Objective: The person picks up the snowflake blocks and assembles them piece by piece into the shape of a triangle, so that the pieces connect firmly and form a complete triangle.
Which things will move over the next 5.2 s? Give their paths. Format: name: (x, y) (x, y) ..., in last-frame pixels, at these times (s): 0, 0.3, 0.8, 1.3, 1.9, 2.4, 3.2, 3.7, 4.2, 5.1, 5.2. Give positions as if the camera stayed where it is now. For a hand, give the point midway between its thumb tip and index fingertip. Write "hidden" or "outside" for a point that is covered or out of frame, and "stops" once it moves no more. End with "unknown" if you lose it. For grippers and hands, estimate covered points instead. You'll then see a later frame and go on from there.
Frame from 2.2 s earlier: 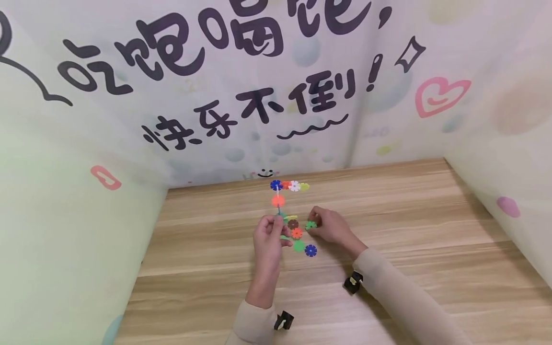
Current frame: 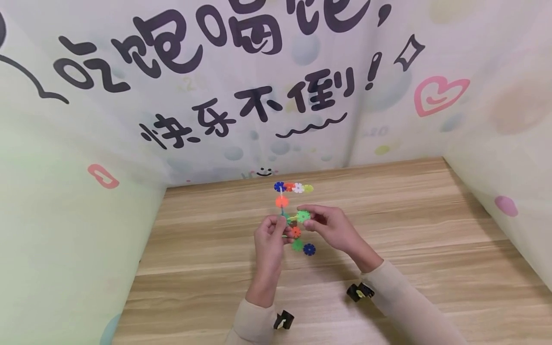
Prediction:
multicolored snowflake block assembly: (282, 202) (270, 201) (269, 201) (269, 201) (270, 202) (270, 201) (272, 202) (274, 202) (274, 201) stops
light green snowflake block: (303, 217) (293, 213) (291, 213) (291, 214) (292, 214) (292, 214) (293, 215) (294, 214) (297, 214) stops
orange snowflake block: (295, 232) (295, 232) (295, 232) (295, 231) (296, 229) (303, 220) (306, 213) stops
left hand: (285, 219) (275, 216) (273, 217) (274, 216) (274, 216) (274, 216) (275, 217) (276, 216) stops
right hand: (299, 215) (297, 212) (295, 224) (291, 229) (293, 231) (301, 223) (307, 213) stops

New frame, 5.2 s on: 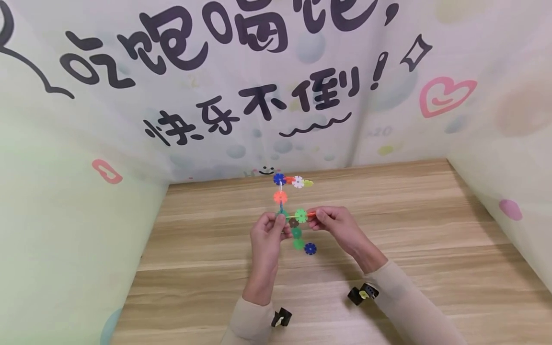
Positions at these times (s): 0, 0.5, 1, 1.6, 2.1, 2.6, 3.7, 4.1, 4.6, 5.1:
multicolored snowflake block assembly: (280, 197) (279, 198) (282, 201) (279, 202) (277, 201) (281, 198) (273, 208) stops
left hand: (282, 217) (282, 217) (285, 218) (285, 217) (287, 218) (289, 218) (293, 224) stops
right hand: (310, 213) (309, 214) (310, 213) (313, 211) (309, 214) (306, 218) (305, 223) (304, 223) (303, 223) (302, 218)

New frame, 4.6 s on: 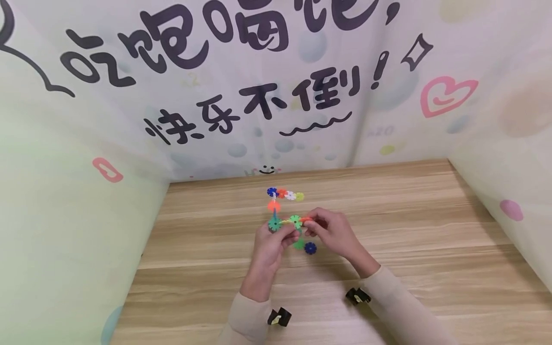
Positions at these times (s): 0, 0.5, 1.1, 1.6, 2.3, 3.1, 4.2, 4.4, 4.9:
multicolored snowflake block assembly: (274, 206) (275, 206) (264, 208) (262, 207) (263, 205) (268, 205) (268, 208) (268, 209) (272, 207)
light green snowflake block: (296, 221) (297, 222) (285, 224) (283, 222) (285, 221) (289, 220) (290, 222) (291, 222) (297, 220)
orange snowflake block: (306, 219) (306, 220) (294, 223) (294, 220) (295, 218) (299, 218) (299, 221) (299, 221) (306, 216)
blue snowflake block: (310, 248) (310, 248) (310, 248) (310, 248) (313, 246) (313, 218) (308, 219) (309, 219) (315, 213)
left hand: (292, 223) (293, 223) (276, 221) (275, 219) (276, 217) (281, 214) (283, 220) (284, 220) (289, 218)
right hand: (303, 222) (303, 217) (297, 224) (306, 246) (309, 245) (310, 218) (304, 220) (305, 220) (312, 210)

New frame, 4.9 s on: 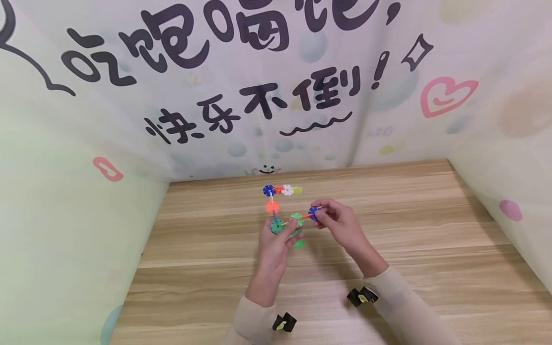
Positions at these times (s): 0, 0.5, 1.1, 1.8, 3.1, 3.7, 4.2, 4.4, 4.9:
multicolored snowflake block assembly: (273, 207) (274, 231) (264, 234) (264, 238) (269, 240) (271, 240) stops
light green snowflake block: (297, 219) (300, 233) (291, 239) (291, 248) (294, 253) (297, 255) stops
orange snowflake block: (306, 216) (309, 226) (301, 233) (301, 244) (304, 250) (307, 252) stops
blue snowflake block: (315, 213) (316, 220) (308, 228) (310, 241) (314, 247) (317, 250) stops
brown snowflake block: (293, 221) (293, 221) (293, 221) (293, 221) (304, 214) (304, 205) stops
left hand: (289, 217) (265, 208) (259, 212) (263, 214) (269, 215) (272, 215) stops
right hand: (312, 210) (313, 215) (307, 212) (293, 216) (301, 214) (303, 205) (302, 205) stops

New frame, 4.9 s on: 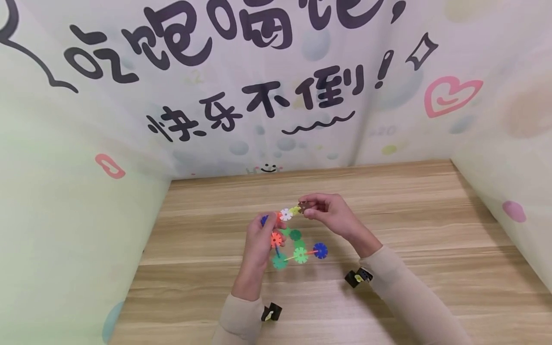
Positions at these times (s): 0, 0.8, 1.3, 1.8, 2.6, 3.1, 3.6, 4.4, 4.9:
orange snowflake block: (311, 253) (312, 253) (319, 249) (314, 244) (308, 240) (309, 242) (309, 245) (314, 247) (315, 248)
blue snowflake block: (321, 250) (321, 250) (326, 244) (320, 239) (315, 235) (315, 237) (317, 241) (321, 244) (321, 244)
brown snowflake block: (304, 206) (303, 207) (303, 208) (297, 208) (291, 205) (293, 208) (294, 210) (299, 212) (300, 212)
dark green snowflake block: (295, 235) (295, 235) (295, 235) (295, 235) (294, 233) (298, 234) (313, 209) (310, 207) (308, 208)
right hand: (300, 206) (299, 208) (300, 207) (301, 202) (292, 231) (296, 233) (310, 210) (309, 205) (308, 205)

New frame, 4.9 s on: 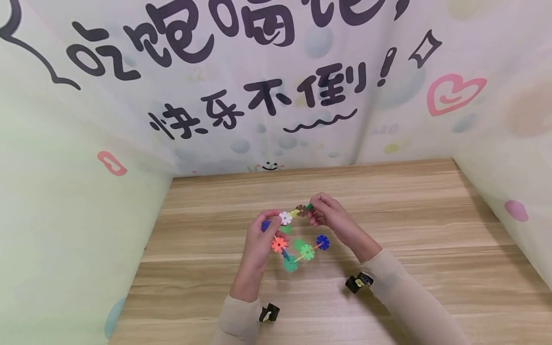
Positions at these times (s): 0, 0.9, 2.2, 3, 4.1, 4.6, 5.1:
multicolored snowflake block assembly: (279, 244) (284, 245) (283, 245) (293, 263) (300, 268) (301, 271) (288, 276)
light green snowflake block: (308, 252) (310, 253) (309, 252) (315, 259) (322, 257) (324, 260) (311, 264)
orange snowflake block: (316, 246) (319, 248) (318, 246) (322, 253) (325, 249) (327, 251) (315, 255)
brown snowflake block: (301, 210) (302, 210) (299, 209) (298, 217) (294, 221) (294, 226) (280, 230)
dark green snowflake block: (310, 206) (309, 208) (304, 206) (302, 213) (294, 216) (287, 219) (281, 223)
left hand: (281, 214) (282, 215) (281, 216) (291, 231) (291, 224) (290, 228) (278, 233)
right hand: (310, 203) (308, 202) (304, 203) (301, 208) (291, 211) (292, 210) (293, 215)

